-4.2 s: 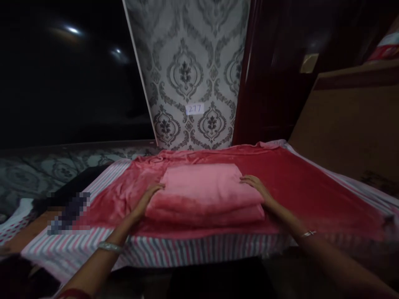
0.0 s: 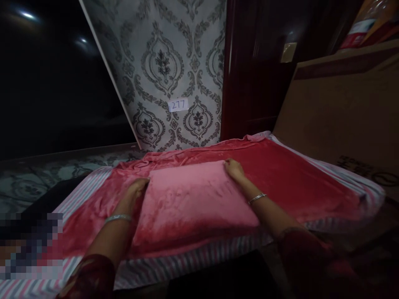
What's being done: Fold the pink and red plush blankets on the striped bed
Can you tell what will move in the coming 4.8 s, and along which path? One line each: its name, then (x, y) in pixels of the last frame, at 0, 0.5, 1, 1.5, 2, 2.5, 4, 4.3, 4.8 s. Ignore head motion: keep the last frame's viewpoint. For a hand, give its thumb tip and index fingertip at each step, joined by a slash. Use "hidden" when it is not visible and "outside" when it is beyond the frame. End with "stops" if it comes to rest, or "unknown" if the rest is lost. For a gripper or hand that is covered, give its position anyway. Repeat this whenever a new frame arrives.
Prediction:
right hand: (225, 163)/(225, 161) (233, 172)/(232, 167) (245, 193)/(244, 183) (248, 205)/(243, 198) (212, 209)/(209, 193) (196, 189)/(185, 185) (169, 182)/(165, 178) (167, 182)/(164, 175) (152, 196)/(145, 192)

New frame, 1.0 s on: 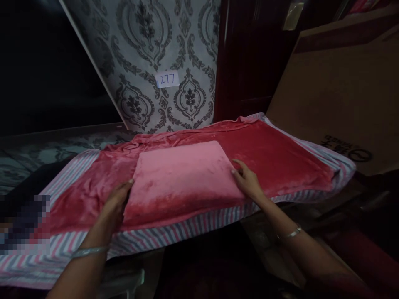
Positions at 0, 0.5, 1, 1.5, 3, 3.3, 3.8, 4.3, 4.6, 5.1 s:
left hand: (136, 180)/(136, 185) (134, 197)/(133, 204) (173, 197)/(168, 179) (186, 188)/(182, 174) (176, 217)/(175, 199) (176, 218)/(172, 198) (162, 224)/(163, 204) (161, 219)/(161, 203) (154, 215)/(159, 201) (192, 169)/(196, 157)
right hand: (233, 172)/(232, 162) (235, 182)/(231, 176) (201, 187)/(198, 173) (185, 170)/(175, 166) (159, 164)/(155, 160) (157, 164)/(154, 157) (141, 178)/(135, 174) (141, 164)/(137, 158) (171, 196)/(160, 187) (179, 197)/(168, 190)

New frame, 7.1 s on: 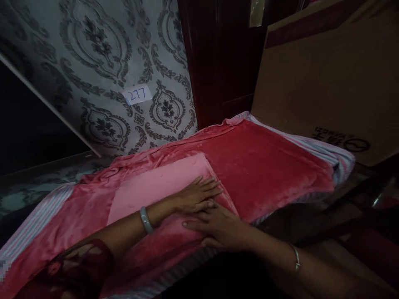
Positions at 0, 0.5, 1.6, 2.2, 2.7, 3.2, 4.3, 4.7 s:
left hand: (214, 204)/(224, 191) (210, 165)/(212, 158) (193, 248)/(199, 222) (187, 254)/(185, 225) (184, 257)/(176, 234) (169, 270)/(165, 239) (149, 271)/(141, 246) (194, 253)/(185, 229)
right hand: (197, 247)/(183, 224) (198, 249)/(183, 226) (170, 191)/(161, 181) (160, 185)/(154, 178) (146, 193)/(140, 186) (140, 189)/(137, 181) (124, 212)/(118, 204) (156, 216)/(144, 209)

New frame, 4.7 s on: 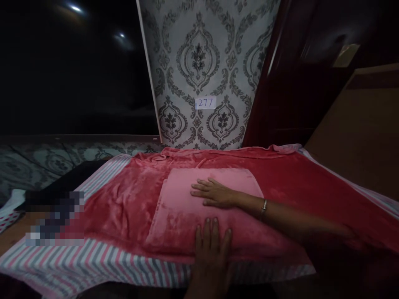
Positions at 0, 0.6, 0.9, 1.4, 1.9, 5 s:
folded pink plush blanket: (212, 206) (212, 206) (212, 206) (212, 206) (212, 206) (258, 187)
left hand: (230, 256)/(230, 228) (225, 255)/(227, 229) (268, 263)/(264, 226) (263, 257)/(267, 234) (241, 241)/(242, 218) unknown
right hand: (202, 205)/(190, 195) (202, 173)/(199, 166) (223, 201)/(212, 194) (224, 173)/(219, 169) (232, 196)/(226, 182) (296, 196)/(291, 186)

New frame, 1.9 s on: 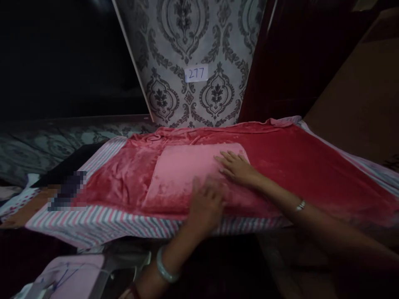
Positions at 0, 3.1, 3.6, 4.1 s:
folded pink plush blanket: (201, 176) (242, 158) outside hidden
right hand: (219, 168)/(215, 156) (276, 163)/(275, 156) unknown

